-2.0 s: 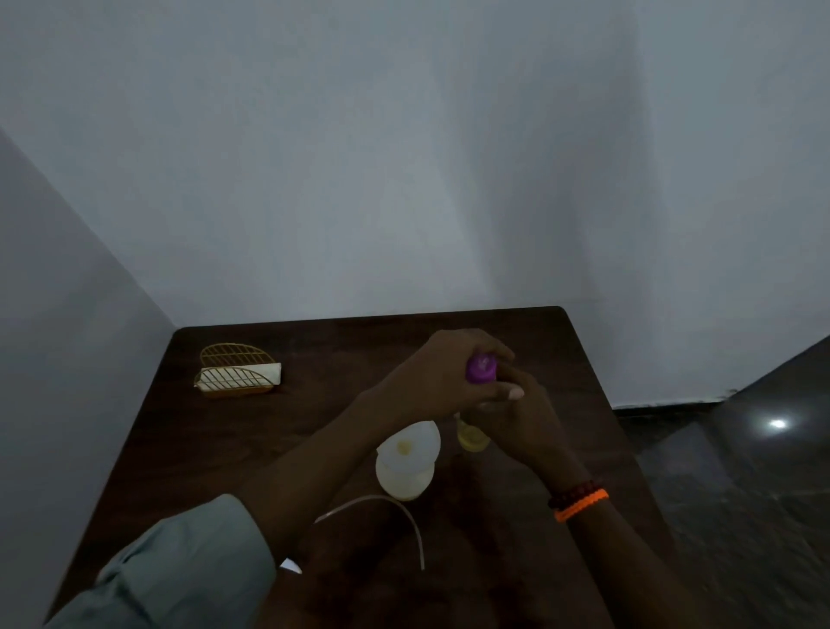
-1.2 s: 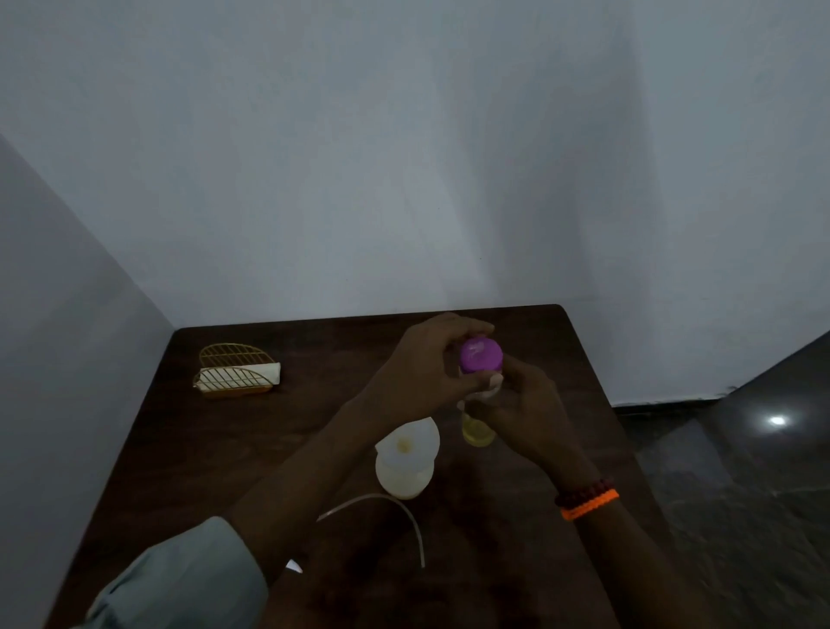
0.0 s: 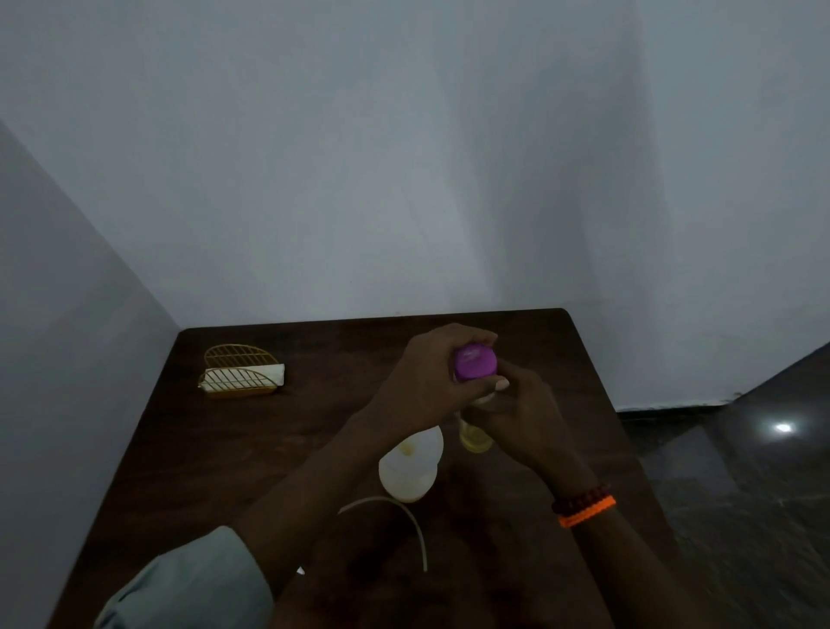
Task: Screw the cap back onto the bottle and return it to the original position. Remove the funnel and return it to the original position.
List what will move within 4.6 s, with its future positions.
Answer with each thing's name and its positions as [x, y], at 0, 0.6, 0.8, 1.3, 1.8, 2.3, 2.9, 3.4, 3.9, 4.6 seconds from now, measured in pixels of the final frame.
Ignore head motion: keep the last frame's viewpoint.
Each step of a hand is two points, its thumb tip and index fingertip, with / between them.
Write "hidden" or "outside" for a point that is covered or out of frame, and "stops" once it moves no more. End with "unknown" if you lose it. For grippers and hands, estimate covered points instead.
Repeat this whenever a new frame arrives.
purple bottle cap: [476, 362] [474, 363] [487, 362] [488, 366] [467, 349] [343, 258] [318, 264] stops
tall clear bottle: [476, 416] [474, 416] [487, 415] [482, 417] [468, 394] [349, 309] [326, 304] stops
left hand: [503, 380]/[490, 328] [503, 380]/[489, 328] [479, 376]/[467, 325] [502, 389]/[487, 330] [467, 367]/[466, 311] [341, 277]/[336, 222] [315, 279]/[310, 249] [315, 282]/[312, 253] [342, 374]/[343, 367] [373, 424]/[382, 421]
right hand: [459, 406]/[466, 374] [458, 408]/[465, 370] [466, 408]/[474, 369] [467, 409]/[473, 371] [453, 388]/[456, 361] [334, 305]/[336, 275] [314, 295]/[323, 281] [318, 304]/[331, 288] [393, 343]/[394, 341] [437, 418]/[424, 422]

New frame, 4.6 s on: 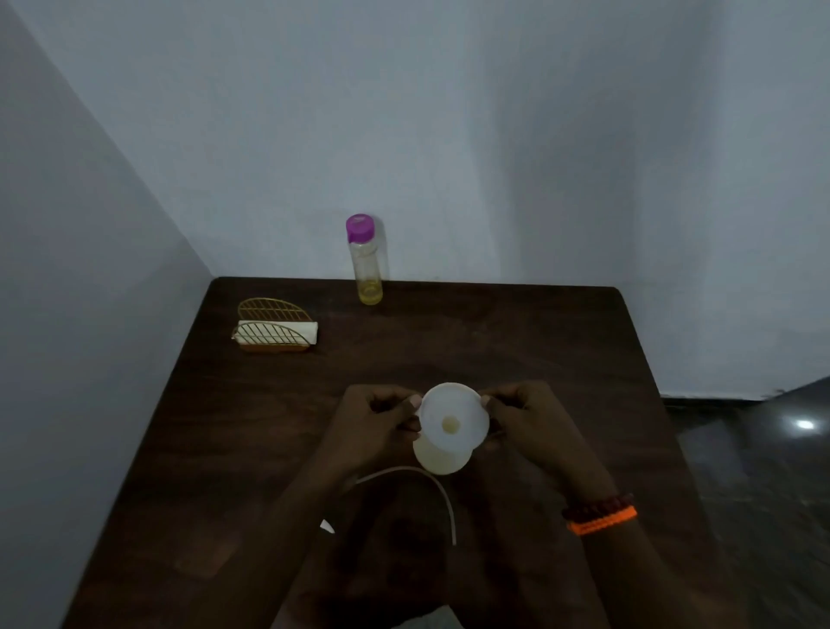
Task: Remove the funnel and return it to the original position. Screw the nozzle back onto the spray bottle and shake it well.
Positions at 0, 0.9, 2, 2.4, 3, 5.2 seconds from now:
white plastic funnel: [453, 418] [450, 386] [421, 300] [417, 296] [419, 299] [415, 310]
white spray nozzle with tube: [327, 525] [327, 525] [327, 525] [327, 525] [327, 525] [300, 430]
left hand: [418, 401]/[427, 398] [411, 373]/[422, 365] [422, 313]/[412, 298] [416, 312]/[406, 287] [413, 314]/[405, 289] [291, 450]/[287, 431]
right hand: [486, 400]/[471, 403] [482, 362]/[467, 362] [429, 299]/[429, 286] [422, 298]/[424, 281] [429, 305]/[432, 287] [448, 417]/[448, 412]

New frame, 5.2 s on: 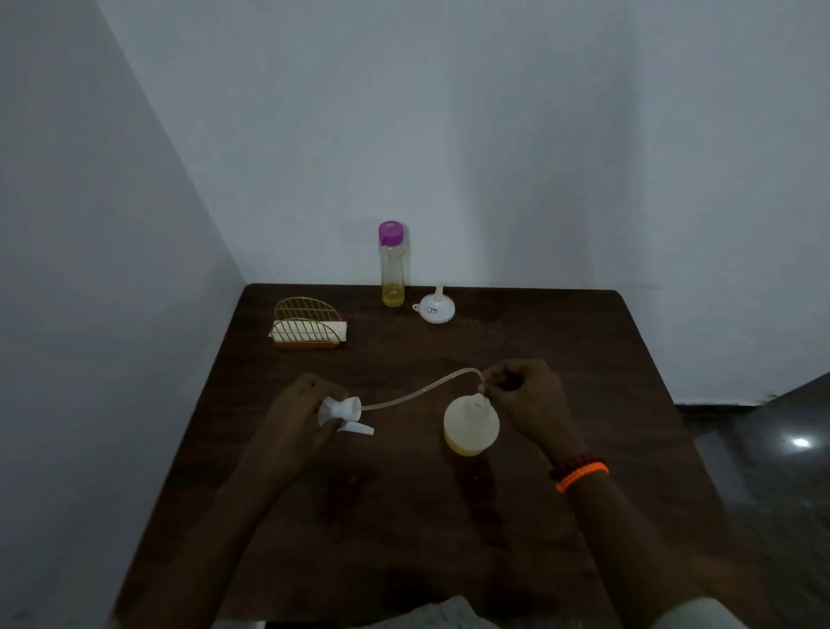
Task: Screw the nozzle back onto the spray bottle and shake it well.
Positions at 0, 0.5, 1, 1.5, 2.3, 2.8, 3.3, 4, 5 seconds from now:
white spray nozzle with tube: [341, 412] [342, 425] [434, 386] [484, 389] [488, 393] stops
left hand: [343, 420]/[340, 403] [350, 440]/[357, 406] [454, 400]/[451, 371] [490, 403]/[489, 377] [495, 404]/[486, 389] [496, 407]/[492, 387] [491, 409]/[490, 389] [494, 405]/[482, 388] [487, 408]/[482, 393]
right hand: [483, 389]/[483, 383] [486, 412]/[481, 392] [467, 424]/[468, 402] [465, 424]/[476, 412] [472, 423]/[476, 414] [471, 425]/[479, 414] [470, 425]/[479, 411] [470, 429]/[476, 420] [470, 424]/[477, 411]

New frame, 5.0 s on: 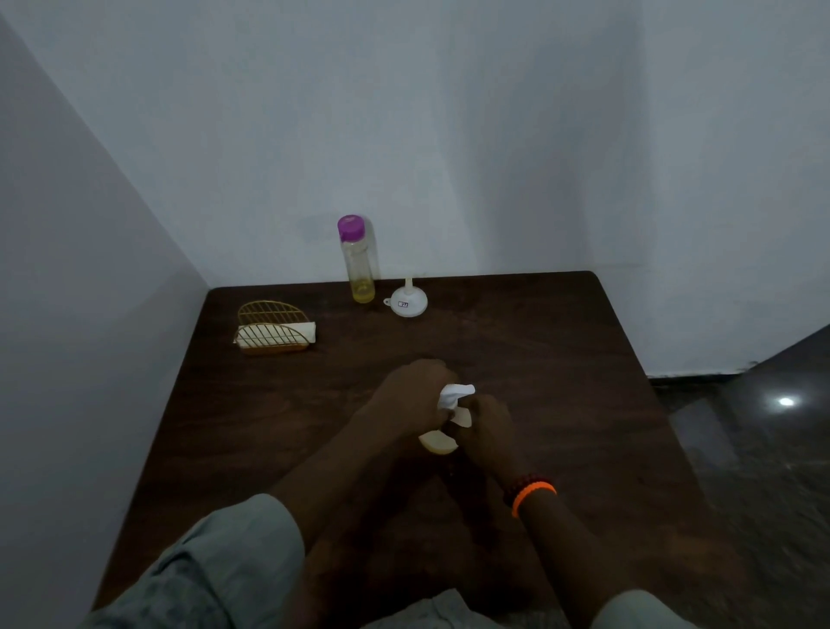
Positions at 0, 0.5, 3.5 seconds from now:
white spray nozzle with tube: [455, 394] [459, 394] [483, 501]
translucent spray bottle: [444, 434] [441, 432] [578, 595]
left hand: [454, 406]/[450, 390] [453, 403]/[443, 391] [621, 604]/[567, 544]
right hand: [442, 422]/[449, 407] [440, 424]/[447, 409] [464, 535]/[471, 513]

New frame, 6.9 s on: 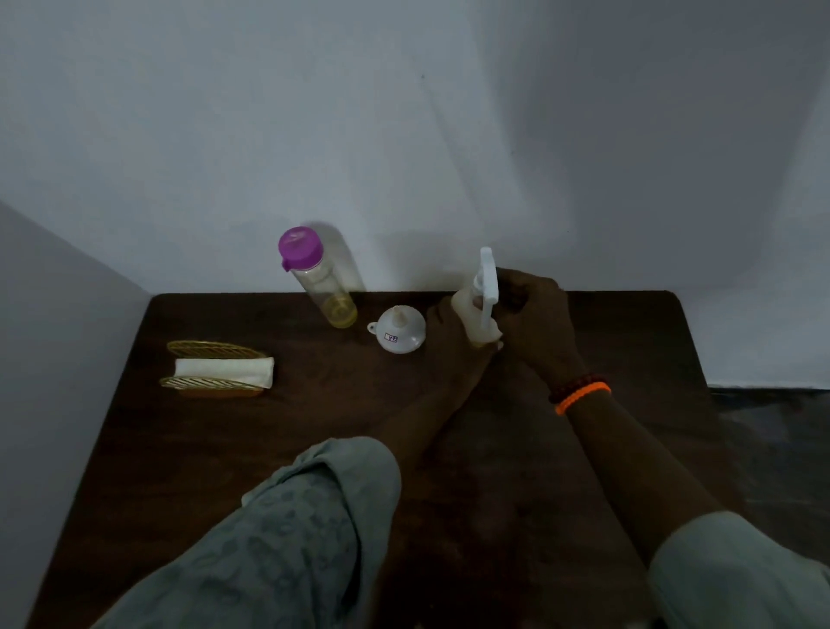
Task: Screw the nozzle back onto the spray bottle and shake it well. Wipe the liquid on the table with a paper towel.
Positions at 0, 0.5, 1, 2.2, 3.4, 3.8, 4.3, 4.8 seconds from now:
white paper towel: [224, 371] [224, 371] [224, 371] [220, 371] [171, 410] [236, 471] [270, 496] [319, 493]
right hand: [484, 298]/[486, 273] [503, 340]/[513, 319] [301, 424]/[295, 422] [250, 366]/[256, 359] [224, 394]/[222, 394] [272, 466]/[278, 440] [301, 528]/[301, 489] [361, 491]/[359, 484]

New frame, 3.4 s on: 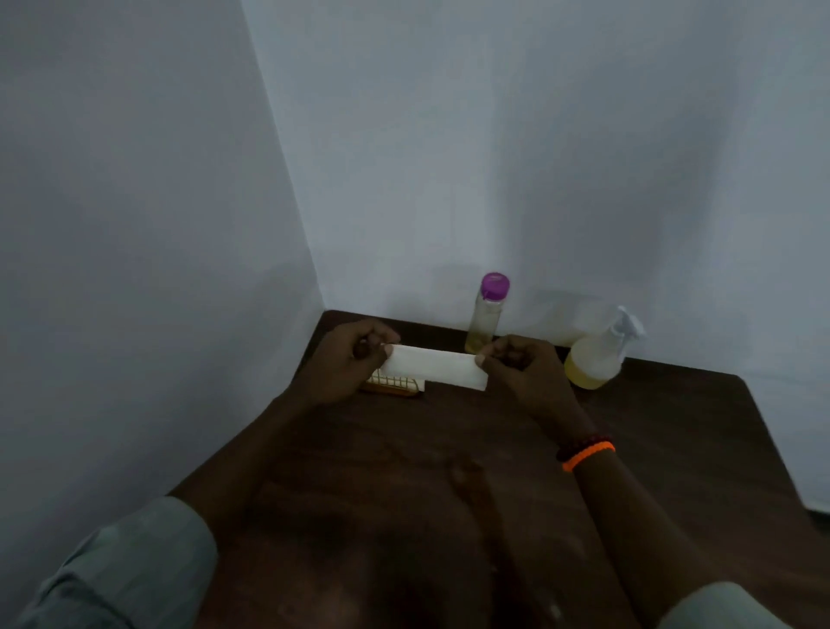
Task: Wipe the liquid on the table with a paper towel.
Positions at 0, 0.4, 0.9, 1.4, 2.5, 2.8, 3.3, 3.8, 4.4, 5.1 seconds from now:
white paper towel: [437, 366] [476, 414] [497, 436] [517, 449] [538, 488] [525, 489] [447, 485] [595, 524] [451, 556] [581, 622]
left hand: [386, 345]/[395, 340] [439, 411]/[439, 384] [460, 420]/[467, 413] [488, 424]/[492, 425] [511, 504]/[503, 505] [434, 498]/[434, 483] [390, 513]/[387, 487] [428, 521]/[426, 495] [409, 547]/[395, 506] [422, 586]/[413, 546]
right hand: [480, 359]/[480, 359] [515, 409]/[514, 395] [528, 457]/[526, 432] [554, 449]/[550, 445] [558, 505]/[550, 475] [489, 509]/[521, 467] [420, 533]/[431, 477] [550, 545]/[587, 504] [428, 628]/[438, 555] outside/[563, 600]

